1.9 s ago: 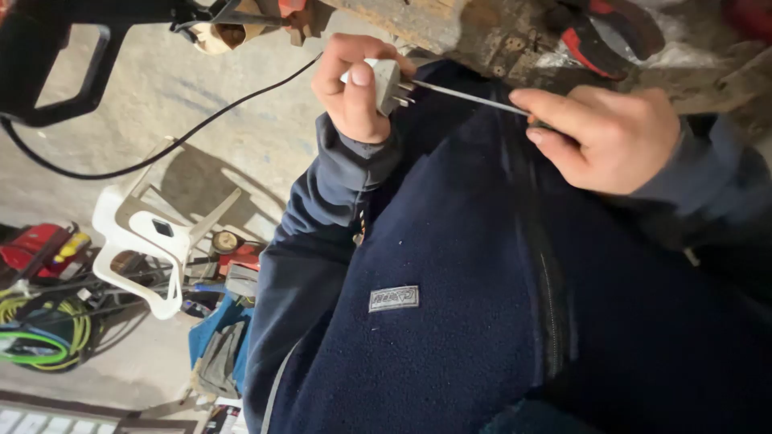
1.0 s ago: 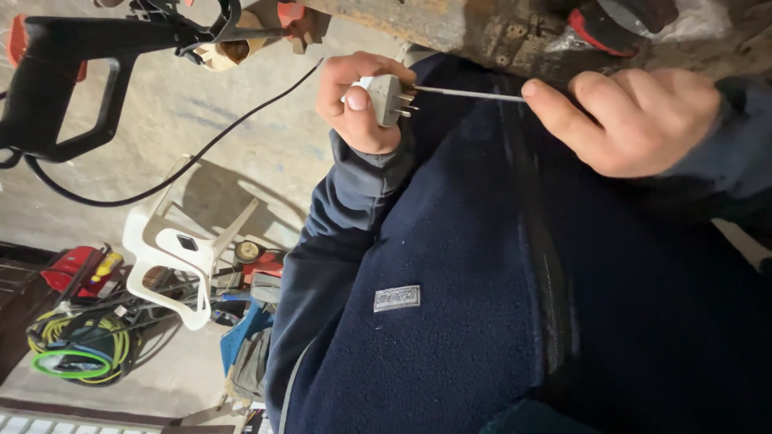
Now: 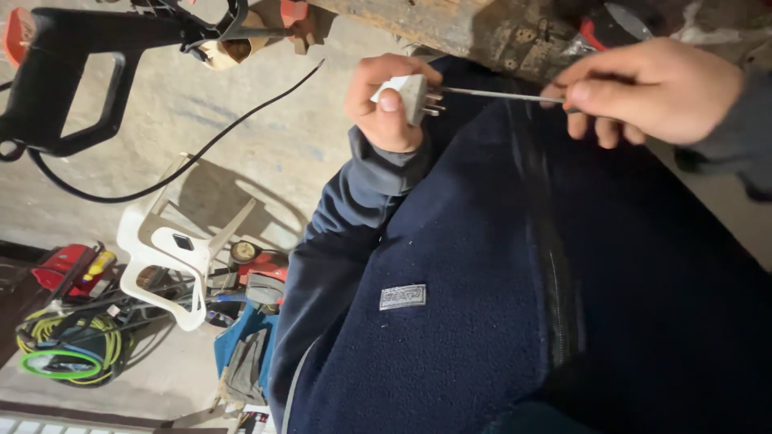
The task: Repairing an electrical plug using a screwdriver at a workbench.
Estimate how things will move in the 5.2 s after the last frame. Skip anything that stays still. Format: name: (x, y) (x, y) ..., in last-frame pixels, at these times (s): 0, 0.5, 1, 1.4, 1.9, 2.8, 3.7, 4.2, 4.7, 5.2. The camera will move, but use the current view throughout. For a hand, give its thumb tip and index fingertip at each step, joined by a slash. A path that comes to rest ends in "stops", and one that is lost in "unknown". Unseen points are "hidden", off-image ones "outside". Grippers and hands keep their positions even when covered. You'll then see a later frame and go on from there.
white electrical plug: (409, 98) (388, 65) (393, 76) (405, 85) (397, 83) (398, 83) (402, 89) (407, 87) (401, 99) (397, 92)
screwdriver with black and orange handle: (545, 99) (537, 72) (536, 84) (552, 97) (554, 94) (548, 104) (554, 97) (561, 95) (567, 96) (568, 97)
left hand: (386, 97)/(408, 72) (348, 53)/(376, 31) (351, 65)/(377, 41) (372, 81)/(395, 52) (361, 72)/(386, 49) (367, 77)/(385, 49) (371, 81)/(392, 57) (383, 79)/(400, 54) (375, 93)/(395, 68) (364, 86)/(385, 59)
right hand: (577, 95)/(553, 96) (567, 86)/(566, 50) (570, 118)/(558, 83) (607, 99)/(570, 83) (602, 120)/(586, 81) (603, 133)/(566, 106) (600, 110)/(582, 87) (594, 118)/(575, 80) (617, 92)/(586, 74) (629, 112)/(608, 71)

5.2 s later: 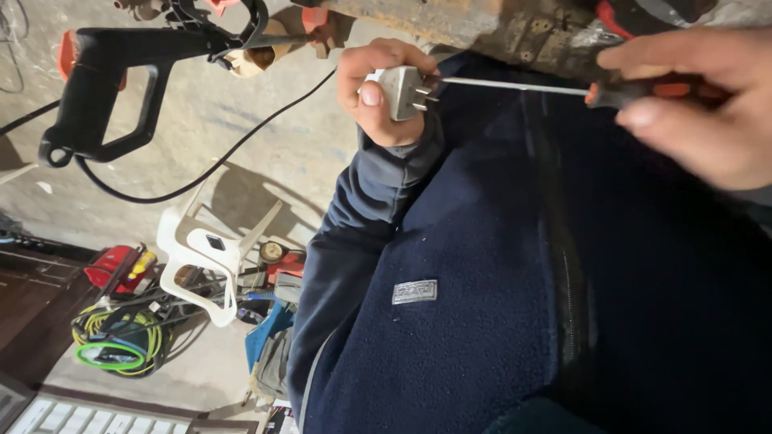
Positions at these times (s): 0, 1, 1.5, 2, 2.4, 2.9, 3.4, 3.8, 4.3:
screwdriver with black and orange handle: (577, 92) (572, 86) (568, 108) (577, 105) (565, 108) (568, 116) (576, 114) (573, 110) (564, 113)
right hand: (640, 106)/(618, 63) (605, 102)/(591, 67) (628, 123)/(584, 102) (646, 138)/(621, 77) (601, 140)/(590, 97) (614, 132)/(579, 114) (649, 140)/(615, 87) (616, 146)/(598, 111) (631, 136)/(586, 117)

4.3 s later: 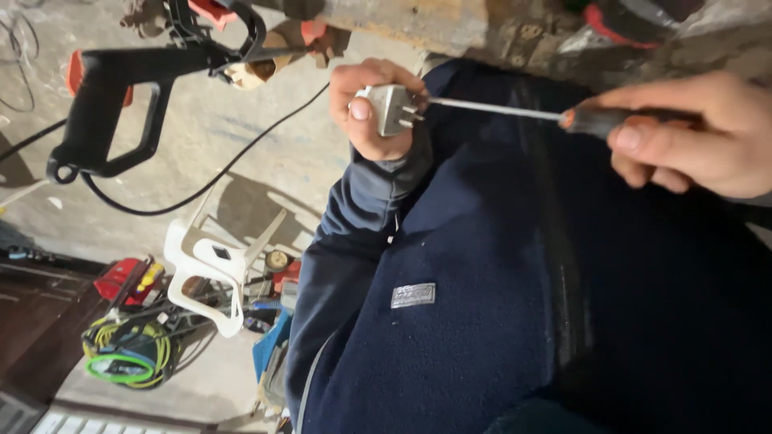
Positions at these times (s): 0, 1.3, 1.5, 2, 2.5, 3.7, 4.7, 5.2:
white electrical plug: (390, 110) (386, 113) (392, 120) stops
screwdriver with black and orange handle: (560, 117) (565, 119) (558, 129) (555, 121) (563, 126) (566, 128) (569, 121) (575, 125)
left hand: (356, 102)/(378, 77) (350, 111)/(373, 81) (361, 122)/(381, 90) (369, 135)/(385, 101) (368, 128)/(383, 95) (362, 132)/(380, 99) stops
right hand: (626, 138)/(582, 121) (631, 131)/(595, 90) (617, 142)/(580, 108) (601, 142)/(575, 124) (605, 156)/(578, 112) (630, 147)/(585, 105) (626, 149)/(582, 124) (632, 141)/(605, 114)

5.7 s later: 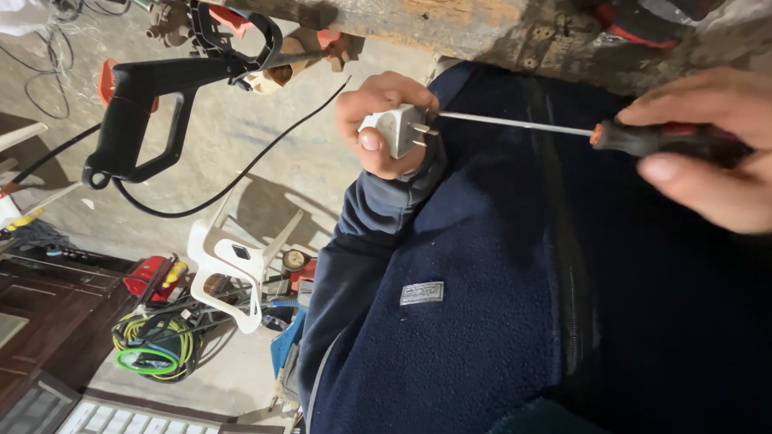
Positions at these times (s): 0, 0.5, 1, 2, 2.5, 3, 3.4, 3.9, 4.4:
white electrical plug: (398, 129) (396, 130) (392, 126) (398, 106) (402, 47) (421, 36) (413, 47) (405, 55) (411, 71)
screwdriver with black and orange handle: (589, 133) (579, 129) (577, 119) (561, 90) hidden hidden hidden hidden hidden
left hand: (366, 135)/(387, 102) (366, 137)/(386, 104) (360, 128)/(381, 97) (372, 110)/(387, 78) (345, 30)/(393, 12) (371, 15)/(423, 6) (364, 5)/(426, 22) (355, 17)/(411, 22) (388, 55)/(405, 38)
right hand: (655, 165)/(644, 112) (632, 149)/(603, 133) (646, 139)/(616, 133) (573, 95)/(596, 69) unknown

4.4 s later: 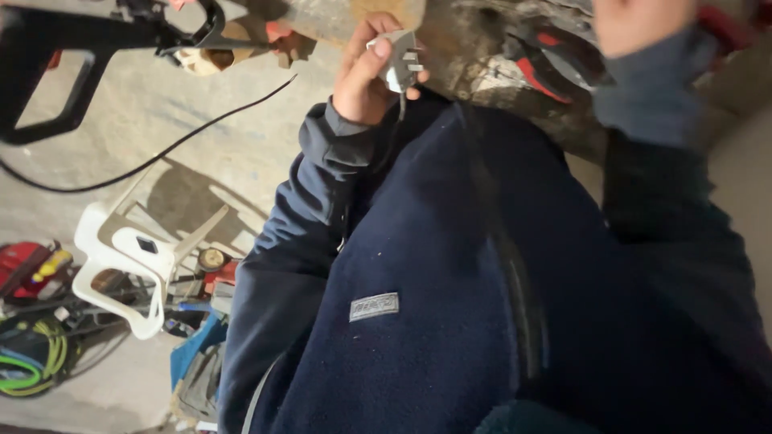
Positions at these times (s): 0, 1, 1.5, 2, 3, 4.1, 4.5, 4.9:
white electrical plug: (398, 60) (375, 74) (373, 78) (392, 105) (406, 123) stops
screwdriver with black and orange handle: hidden (484, 89) (484, 93) (498, 113) (508, 134) (502, 130) (509, 128) (511, 119)
left hand: (379, 38)/(397, 26) (346, 29)/(387, 35) (363, 42)/(384, 46) (379, 76)/(394, 78) (389, 97)/(406, 96) stops

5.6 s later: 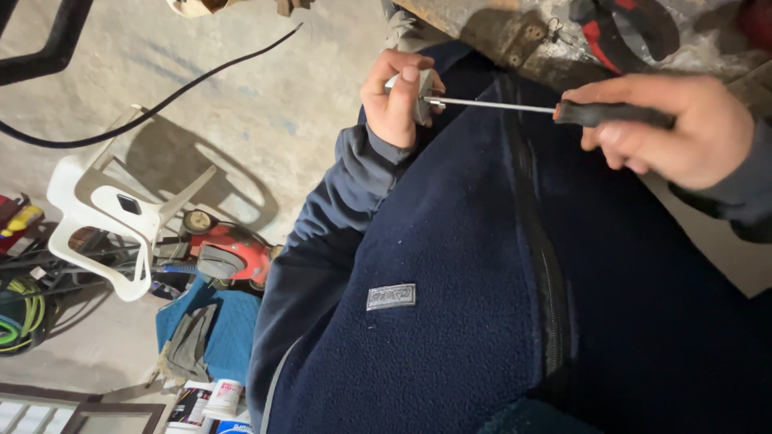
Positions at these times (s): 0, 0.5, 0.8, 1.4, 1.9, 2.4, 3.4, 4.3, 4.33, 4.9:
right hand: (605, 134)/(573, 103) (612, 126)/(583, 101) (596, 143)/(584, 108) (584, 155)/(574, 115) (596, 141)/(571, 117) (589, 144)/(576, 111) (603, 136)/(576, 104) (589, 145)/(582, 110) (598, 146)/(588, 106) (584, 154)/(570, 111)

